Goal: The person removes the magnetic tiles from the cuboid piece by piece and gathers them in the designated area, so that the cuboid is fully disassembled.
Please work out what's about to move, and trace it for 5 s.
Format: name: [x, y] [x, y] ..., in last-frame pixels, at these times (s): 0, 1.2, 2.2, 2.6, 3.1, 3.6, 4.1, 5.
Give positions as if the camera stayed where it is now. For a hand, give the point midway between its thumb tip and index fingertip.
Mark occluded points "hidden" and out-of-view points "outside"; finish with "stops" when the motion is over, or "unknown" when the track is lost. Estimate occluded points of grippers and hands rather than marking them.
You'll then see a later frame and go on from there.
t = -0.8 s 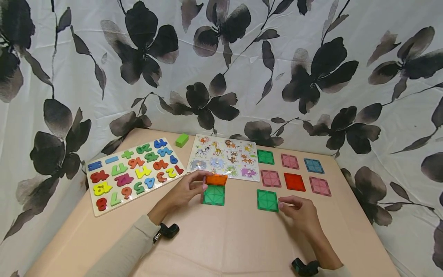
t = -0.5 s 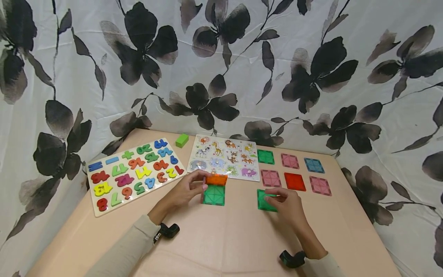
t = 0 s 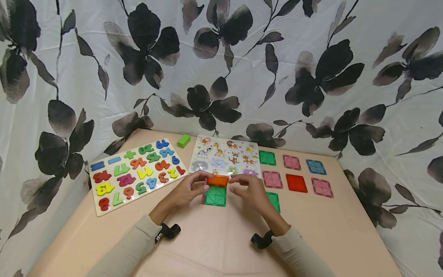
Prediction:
orange square magnetic tile: [218, 182] [222, 177] [277, 187] [295, 199] [299, 206] stops
light pink square magnetic tile: [205, 191] [205, 190] [205, 190] [205, 190] [205, 190] [205, 190] [202, 190] [195, 192]
left hand: [209, 183] [209, 183] [209, 183] [209, 183] [209, 183] [209, 183] [206, 182] [194, 193]
right hand: [228, 186] [229, 177] [286, 191] [304, 203] [309, 213] [290, 203] [237, 196] [213, 197]

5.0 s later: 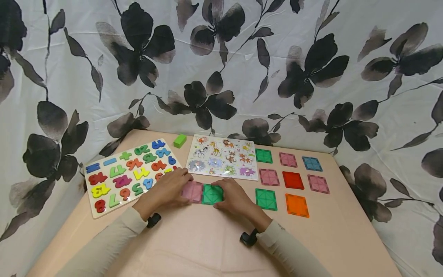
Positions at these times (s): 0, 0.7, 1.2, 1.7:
green square magnetic tile: [213, 195] [235, 193] [278, 194] [313, 199]
light pink square magnetic tile: [192, 192] [210, 192] [224, 194] [229, 196]
left hand: [191, 192] [208, 193] [221, 195] [226, 196]
right hand: [210, 196] [235, 196] [279, 196] [313, 202]

